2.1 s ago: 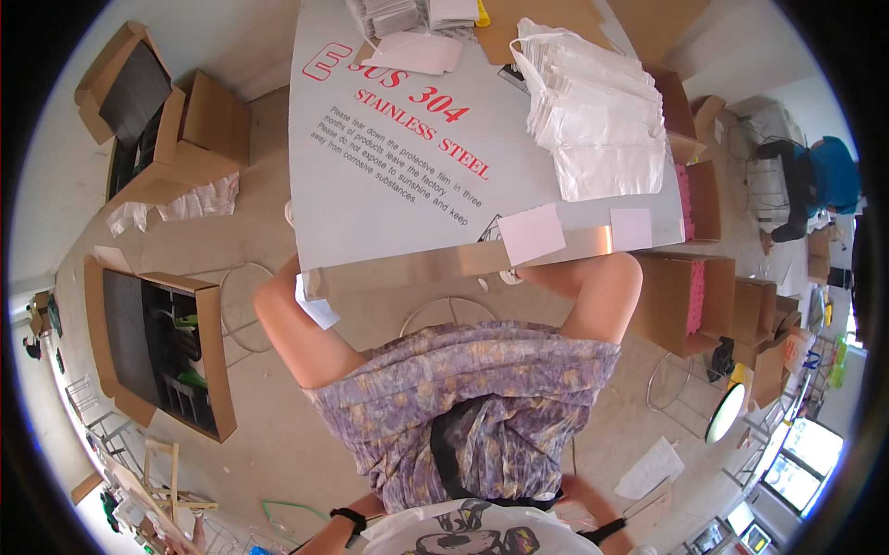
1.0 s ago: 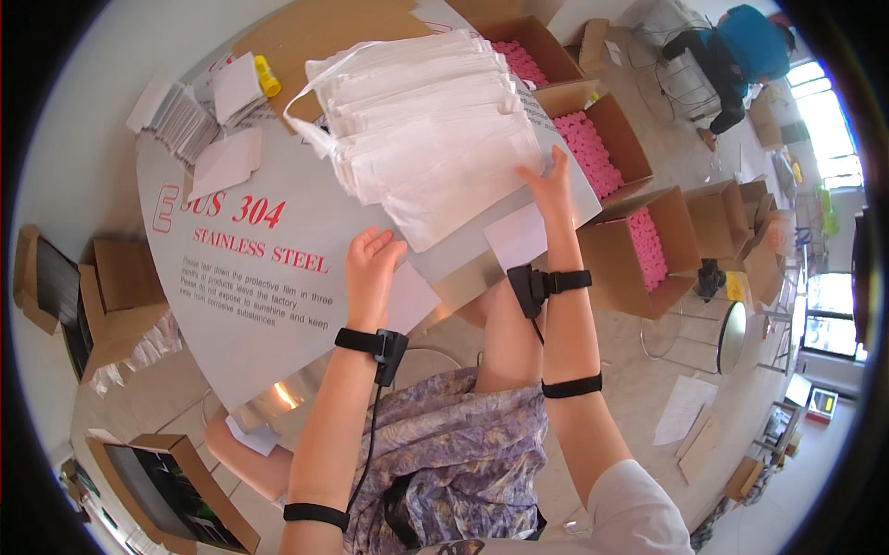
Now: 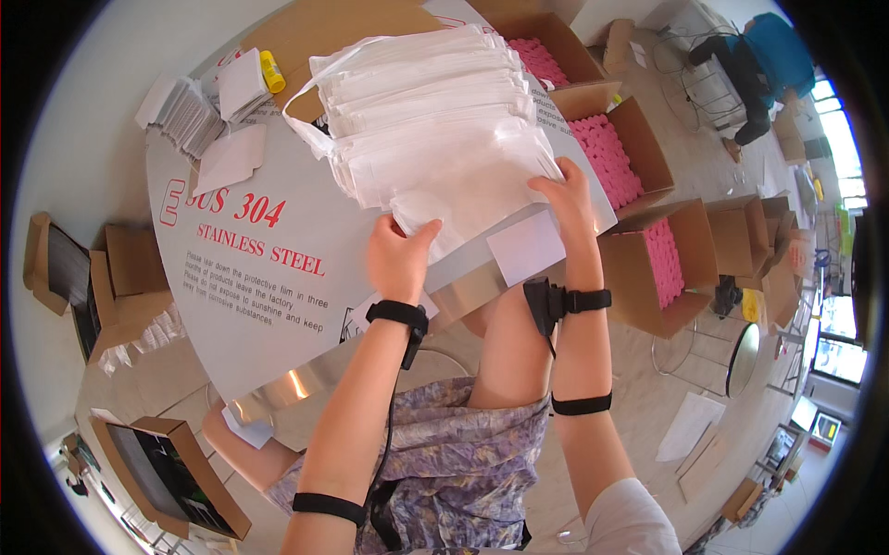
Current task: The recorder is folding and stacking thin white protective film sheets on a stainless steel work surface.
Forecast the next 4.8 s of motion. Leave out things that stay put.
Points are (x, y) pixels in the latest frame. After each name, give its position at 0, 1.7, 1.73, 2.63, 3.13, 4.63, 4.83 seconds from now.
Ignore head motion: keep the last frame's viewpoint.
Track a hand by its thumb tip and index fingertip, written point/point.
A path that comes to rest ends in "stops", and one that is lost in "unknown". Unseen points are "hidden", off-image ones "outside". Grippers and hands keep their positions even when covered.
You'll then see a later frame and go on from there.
bundle of thin white film sheets: (475, 194) (303, 376) (307, 373) (286, 384) (244, 415) (307, 535) (316, 535)
left hand: (435, 222)/(402, 220) (271, 401)/(269, 387) (275, 401)/(274, 388) (310, 425)/(314, 411) (249, 424)/(254, 412) (335, 537)/(328, 524) (345, 535)/(336, 526)
right hand: (535, 181)/(543, 173) (366, 347)/(374, 327) (369, 345)/(377, 327) (339, 375)/(345, 362) (296, 455)/(272, 442) (342, 542)/(323, 514) (353, 539)/(337, 519)

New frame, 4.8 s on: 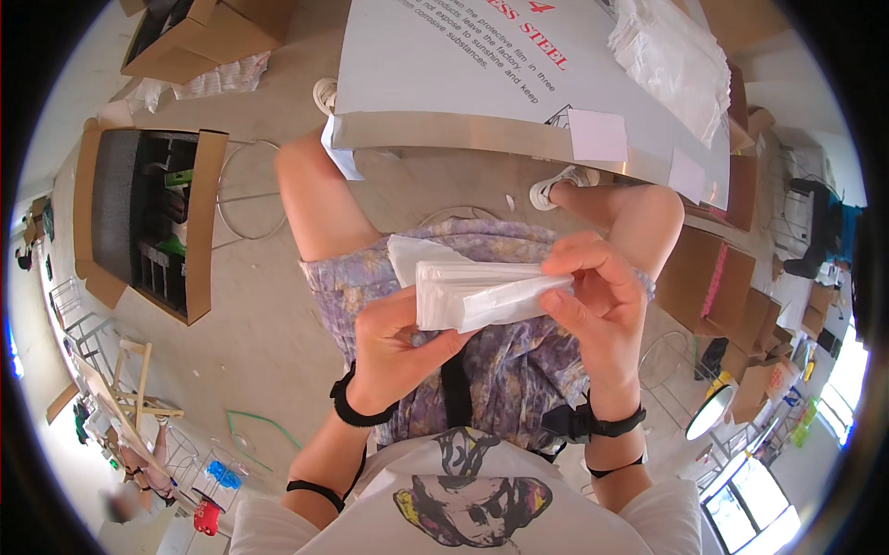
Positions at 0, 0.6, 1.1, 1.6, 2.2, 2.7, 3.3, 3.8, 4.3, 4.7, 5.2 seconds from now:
bundle of thin white film sheets: (483, 291) (471, 285) (470, 278) (464, 286) (471, 281) (463, 271) (458, 267) (459, 287) stops
left hand: (460, 330)/(469, 304) (428, 289)/(441, 273) (443, 314)/(443, 294) (406, 288)/(426, 275) (452, 303)/(450, 282) (396, 276)/(429, 270) (373, 271)/(405, 253) (383, 274)/(418, 270) (381, 275)/(415, 268) (407, 285)/(432, 268) (395, 278)/(423, 265)
right hand: (538, 314)/(549, 268) (559, 361)/(570, 326) (521, 304)/(552, 263) (531, 352)/(552, 335) (533, 289)/(552, 276) (541, 295)/(563, 273) (530, 312)/(571, 276) (541, 313)/(568, 268) (533, 342)/(552, 327) (517, 311)/(549, 287) (527, 356)/(552, 331)

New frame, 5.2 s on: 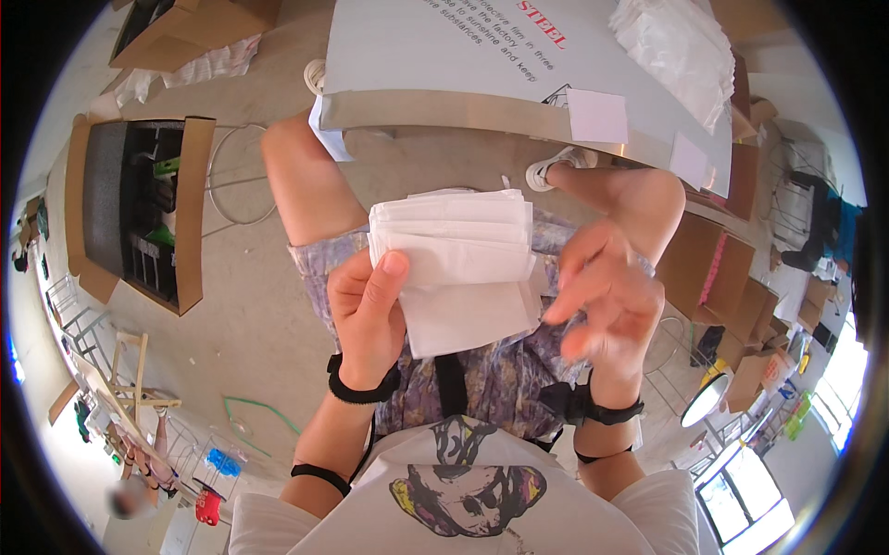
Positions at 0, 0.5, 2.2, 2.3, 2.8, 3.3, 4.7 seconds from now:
left hand: (382, 262)/(412, 247) (385, 258)/(414, 242) (373, 254)/(401, 239) (376, 252)/(406, 238) (397, 258)/(420, 241) (373, 246)/(410, 235) (409, 265)/(423, 237)
right hand: (522, 344)/(550, 318) (519, 296)/(546, 284) (517, 305)/(547, 292) (515, 323)/(541, 310) (518, 278)/(549, 276) (521, 317)/(547, 302) (505, 303)/(531, 280)

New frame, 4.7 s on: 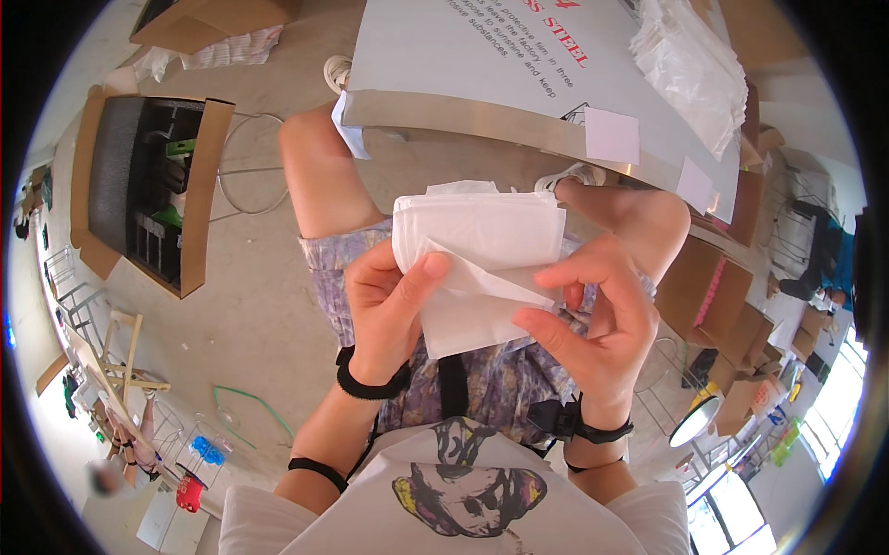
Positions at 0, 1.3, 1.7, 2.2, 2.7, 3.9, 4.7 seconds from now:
left hand: (430, 265)/(445, 239) (419, 256)/(441, 238) (446, 264)/(451, 243) (440, 265)/(449, 242) (403, 247)/(442, 233) (416, 246)/(445, 224) (447, 258)/(454, 233)
right hand: (519, 309)/(546, 287) (544, 343)/(566, 323) (536, 283)/(567, 277) (541, 306)/(572, 288) (553, 279)/(571, 273) (555, 281)/(574, 280) (539, 286)/(575, 271)

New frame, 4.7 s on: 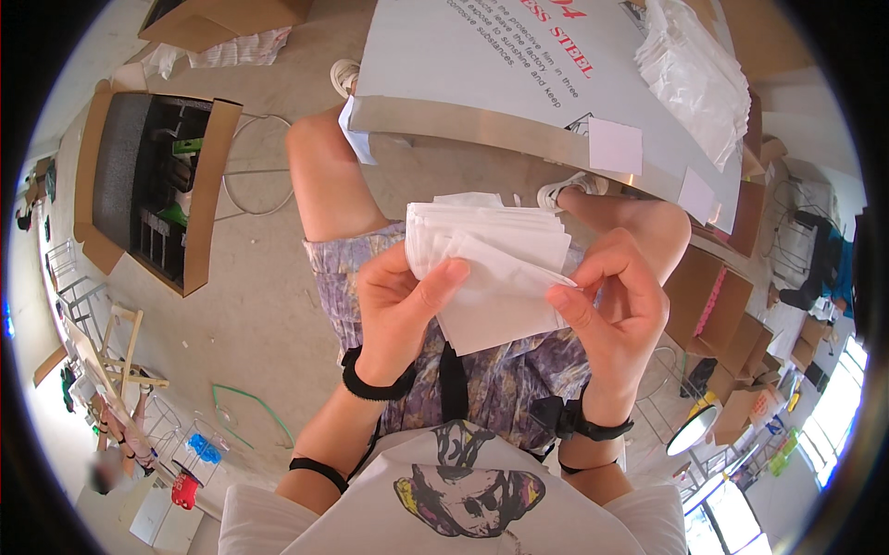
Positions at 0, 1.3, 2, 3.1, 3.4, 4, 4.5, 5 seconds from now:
left hand: (453, 266)/(461, 242) (415, 253)/(448, 237) (435, 263)/(449, 240) (416, 262)/(456, 251) (438, 278)/(468, 239) (429, 251)/(459, 234) (418, 256)/(446, 243) (414, 272)/(439, 257)
right hand: (542, 296)/(578, 282) (534, 310)/(555, 292) (548, 311)/(581, 279) (563, 302)/(575, 293) (568, 282)/(580, 275) (551, 291)/(576, 287) (538, 321)/(573, 303) (523, 327)/(529, 316)

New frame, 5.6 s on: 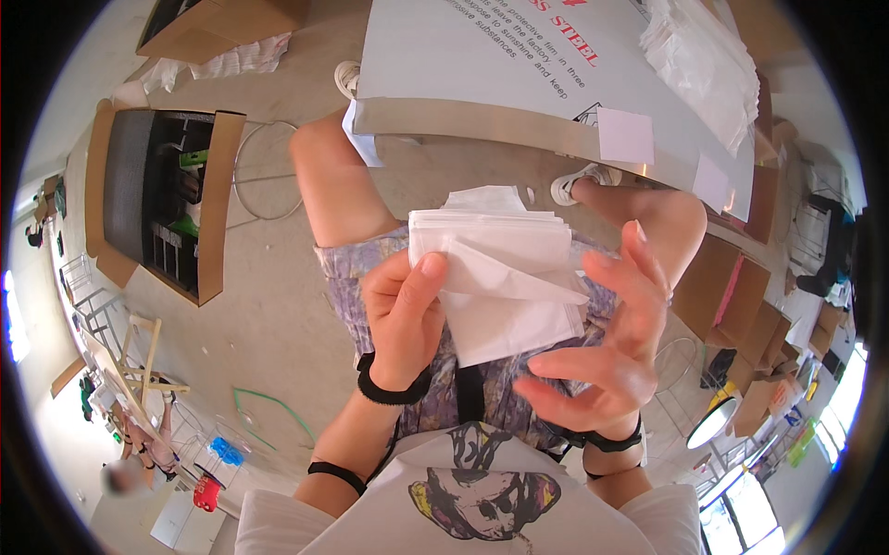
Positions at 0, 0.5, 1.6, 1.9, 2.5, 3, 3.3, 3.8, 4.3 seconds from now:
bundle of thin white film sheets: (496, 275) (491, 270) (496, 270) (496, 268) (495, 267) (495, 266) (489, 263) (486, 249) (483, 244)
left hand: (425, 263)/(453, 245) (424, 264)/(452, 243) (433, 270)/(461, 248) (453, 272)/(466, 256) (454, 270)/(466, 255) (419, 259)/(453, 240) (423, 238)/(452, 225) (418, 226)/(467, 214) (422, 226)/(460, 211)
right hand: (535, 355)/(546, 351) (530, 352)/(548, 335) (540, 337)/(554, 324) (542, 305)/(568, 271) (544, 305)/(575, 271) (560, 315)/(561, 312) (588, 313)/(587, 286) (602, 271)/(606, 204) (575, 292)/(572, 215)

